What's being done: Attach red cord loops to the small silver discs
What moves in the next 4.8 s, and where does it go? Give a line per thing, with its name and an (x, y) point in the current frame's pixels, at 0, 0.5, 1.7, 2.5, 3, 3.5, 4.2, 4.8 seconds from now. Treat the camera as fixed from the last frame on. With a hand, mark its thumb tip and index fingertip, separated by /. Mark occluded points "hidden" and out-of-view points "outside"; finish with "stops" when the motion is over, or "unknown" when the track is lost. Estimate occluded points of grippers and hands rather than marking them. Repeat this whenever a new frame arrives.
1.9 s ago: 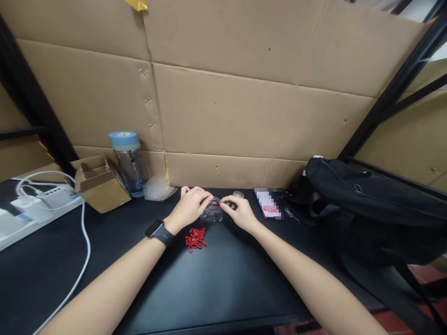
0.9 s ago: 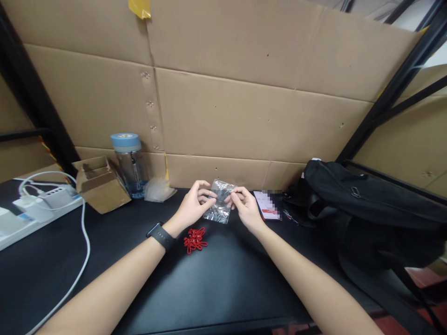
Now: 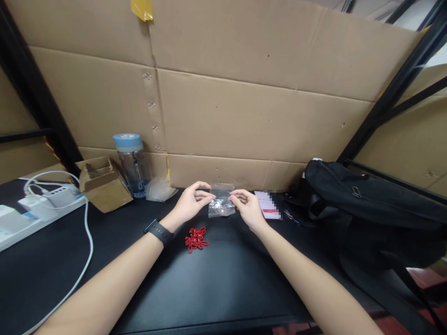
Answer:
clear plastic bag: (221, 200) (218, 209) hidden hidden hidden hidden hidden hidden
small silver disc: hidden hidden (219, 209) (220, 205) (217, 208) (218, 209) (217, 211) (218, 224)
small silver disc: hidden hidden (224, 211) (225, 208) (225, 207) (237, 197) stops
red cord loop: hidden hidden hidden hidden (217, 208) (218, 213) (219, 217) (207, 213)
left hand: (215, 198)/(210, 189) (211, 203)/(215, 189) (168, 192)/(171, 190) (218, 209)/(218, 210) (212, 203)/(212, 205) (192, 225)/(192, 229) (210, 209)/(215, 209) (206, 208)/(203, 209)
right hand: (231, 197)/(232, 195) (227, 203)/(222, 207) (225, 219)/(220, 208) (220, 216)/(219, 201) (222, 215)/(222, 202) (240, 198)/(239, 194) (221, 211)/(218, 212) (222, 222)/(221, 223)

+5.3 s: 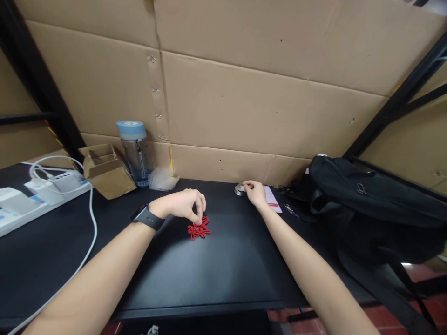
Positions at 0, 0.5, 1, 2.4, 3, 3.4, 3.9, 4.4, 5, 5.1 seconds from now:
small silver disc: (240, 189) (240, 189) (239, 189) (238, 191) (223, 193) (221, 195) stops
red cord loop: hidden hidden hidden (204, 215) (218, 194) hidden hidden hidden (221, 198) (221, 196)
left hand: (201, 224)/(202, 222) (204, 200)/(208, 195) unknown
right hand: (245, 184)/(242, 185) (232, 197)/(229, 190) (221, 214)/(218, 201) (240, 194)/(237, 189) (222, 202)/(223, 186) (219, 206)/(220, 188) (220, 205)/(221, 188) (220, 206)/(221, 188) (219, 204)/(225, 196) (221, 201)/(224, 200)

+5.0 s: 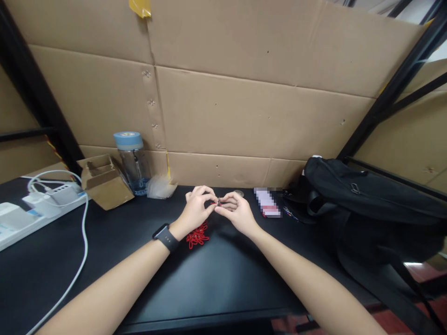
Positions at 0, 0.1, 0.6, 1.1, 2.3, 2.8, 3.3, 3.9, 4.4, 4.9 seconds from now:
small silver disc: (219, 202) (219, 202) (221, 204) (221, 210) (224, 218) stops
small silver disc: (239, 193) (239, 193) (239, 193) hidden (237, 194) (237, 194) (233, 192) (220, 199) (220, 199) (224, 206)
red cord loop: (217, 204) (218, 202) (219, 205) (226, 210) (227, 218) stops
red cord loop: hidden hidden hidden hidden (213, 200) (211, 199) (212, 196) (217, 198) (219, 198) (228, 206)
left hand: (216, 204)/(217, 205) (216, 203)/(217, 204) (218, 205)/(219, 204) (212, 208)/(216, 207) (213, 203)/(212, 202) (211, 200)/(210, 201) (211, 195)/(211, 199) (216, 200)/(217, 201) (215, 200)/(216, 200) (208, 199)/(211, 198)
right hand: (216, 210)/(222, 202) (218, 207)/(221, 205) (222, 205)/(221, 208) (229, 204)/(227, 206) (239, 197)/(238, 189) (240, 199)/(239, 189) (231, 198)/(232, 186) (219, 210)/(221, 195) (222, 203)/(221, 202) (230, 203)/(230, 206)

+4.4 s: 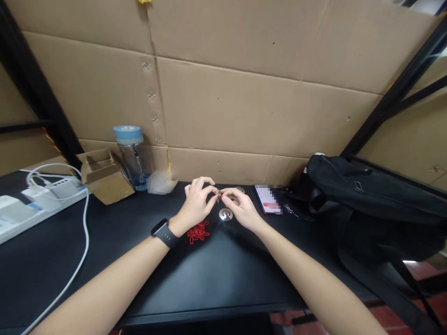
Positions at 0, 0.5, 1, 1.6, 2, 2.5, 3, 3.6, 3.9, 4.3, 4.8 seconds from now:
small silver disc: (221, 195) (224, 202) (241, 212) (244, 214) (244, 214) (244, 214) hidden hidden hidden hidden hidden
small silver disc: (240, 190) (240, 190) (240, 190) (237, 191) (237, 192) (236, 187) (218, 191) (219, 193) (220, 193) (221, 196) (218, 207)
red cord loop: (220, 195) (229, 202) (237, 207) (247, 212) (247, 212) (247, 212) hidden hidden hidden hidden hidden
red cord loop: hidden hidden hidden (200, 219) (203, 206) (211, 192) (213, 193) (218, 192) (220, 195) (219, 199) (216, 201)
left hand: (216, 196)/(218, 196) (209, 195)/(212, 194) (198, 220)/(203, 219) (196, 218)/(199, 218) (199, 206)/(199, 208) (213, 196)/(211, 191) (219, 195)/(218, 193) (220, 194)/(219, 193) (218, 196)/(219, 196) (217, 199)/(219, 201) (222, 209)/(225, 206)
right hand: (223, 199)/(223, 198) (231, 200)/(231, 203) (243, 207)/(247, 210) (242, 197)/(239, 194) (239, 193)/(239, 189) (238, 189)/(239, 185) (221, 201)/(224, 193) (221, 201)/(225, 191) (220, 203)/(222, 195) (223, 199)/(223, 202) (226, 205)/(225, 207)

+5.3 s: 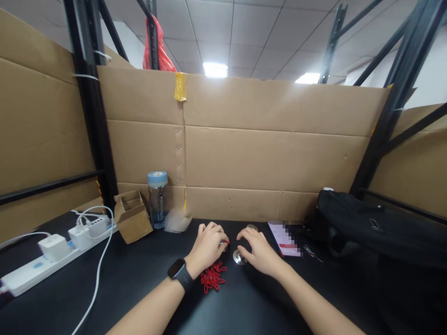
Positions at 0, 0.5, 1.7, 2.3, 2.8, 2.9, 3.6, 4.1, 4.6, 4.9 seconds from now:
small silver disc: (239, 257) (238, 257) (237, 235) (234, 242) (236, 239) (237, 238) (249, 228) (246, 242) (244, 250) (235, 250)
small silver disc: (226, 246) (224, 248) (230, 235) (232, 242) (234, 239) (235, 238) (247, 228) (245, 243) (242, 251) (233, 251)
red cord loop: hidden (242, 254) (240, 235) hidden hidden hidden hidden hidden hidden hidden
red cord loop: (228, 243) hidden (227, 234) (228, 236) (229, 238) (230, 236) (241, 227) hidden hidden hidden
left hand: (227, 242)/(230, 245) (223, 242)/(223, 247) (228, 234)/(228, 236) (230, 239)/(231, 241) (206, 230)/(201, 231) (197, 235)/(192, 234) (229, 255)/(229, 253) (229, 257)/(234, 251) (226, 264)/(237, 260) (226, 265)/(237, 261)
right hand: (241, 248)/(238, 243) (242, 257)/(239, 259) (241, 237)/(239, 240) (235, 239)/(235, 231) (234, 242)/(235, 231) (236, 241)/(237, 230) (246, 232)/(246, 221) (248, 250)/(242, 239) (241, 259)/(241, 251) (240, 256)/(234, 251)

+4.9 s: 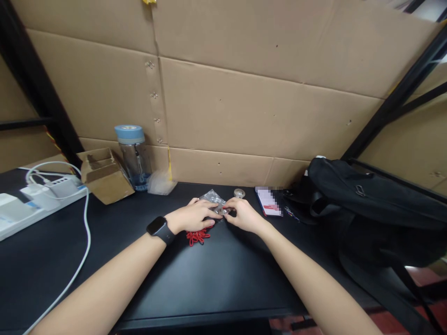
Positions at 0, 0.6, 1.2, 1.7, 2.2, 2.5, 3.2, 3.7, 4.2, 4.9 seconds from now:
small silver disc: (221, 210) (218, 209) (215, 208) hidden hidden hidden hidden hidden (200, 195) (190, 189)
small silver disc: (220, 211) (218, 210) hidden hidden hidden hidden hidden hidden (200, 195) (190, 189)
clear plastic bag: (213, 201) (212, 201) (211, 201) (212, 201) (217, 204) (217, 202) (215, 202) (213, 199) (200, 195) (191, 189)
clear plastic bag: hidden hidden hidden hidden (221, 214) (216, 211) (216, 211) (216, 211) (216, 211) (210, 206)
left hand: (212, 222)/(223, 219) (212, 224)/(223, 220) (209, 224)/(222, 220) (208, 226)/(222, 223) (210, 212)/(214, 201) (209, 205)/(209, 206) (204, 204)/(211, 201) (208, 201)/(212, 196) (196, 193)/(197, 185) (189, 201)/(198, 192)
right hand: (226, 215)/(221, 211) (225, 212)/(224, 210) (221, 210)/(222, 209) (222, 203)/(223, 198) (229, 207)/(226, 202) (225, 209)/(222, 205) (224, 203)/(217, 203) (220, 200)/(217, 201) (220, 201)/(219, 191) (218, 214)/(215, 216)

